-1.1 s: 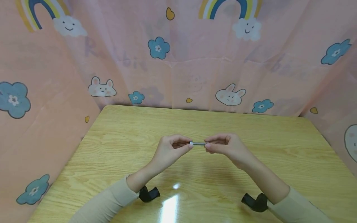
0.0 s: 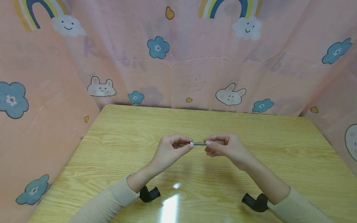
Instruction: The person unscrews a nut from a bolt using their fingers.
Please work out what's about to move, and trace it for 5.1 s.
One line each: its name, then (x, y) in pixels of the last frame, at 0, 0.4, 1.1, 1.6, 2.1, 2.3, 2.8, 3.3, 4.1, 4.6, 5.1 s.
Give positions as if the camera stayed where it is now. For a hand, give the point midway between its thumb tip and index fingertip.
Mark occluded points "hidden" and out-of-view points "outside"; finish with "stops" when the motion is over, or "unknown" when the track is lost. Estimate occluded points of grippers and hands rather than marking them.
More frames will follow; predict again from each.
silver hex nut: (208, 144) (209, 144) (209, 143) (209, 145) (215, 145) (216, 146) (220, 145) (220, 144) (219, 145) (216, 150) (212, 152)
right hand: (210, 142) (211, 145) (211, 144) (211, 145) (216, 145) (217, 146) (220, 145) (222, 144) (222, 145) (218, 149) (215, 152)

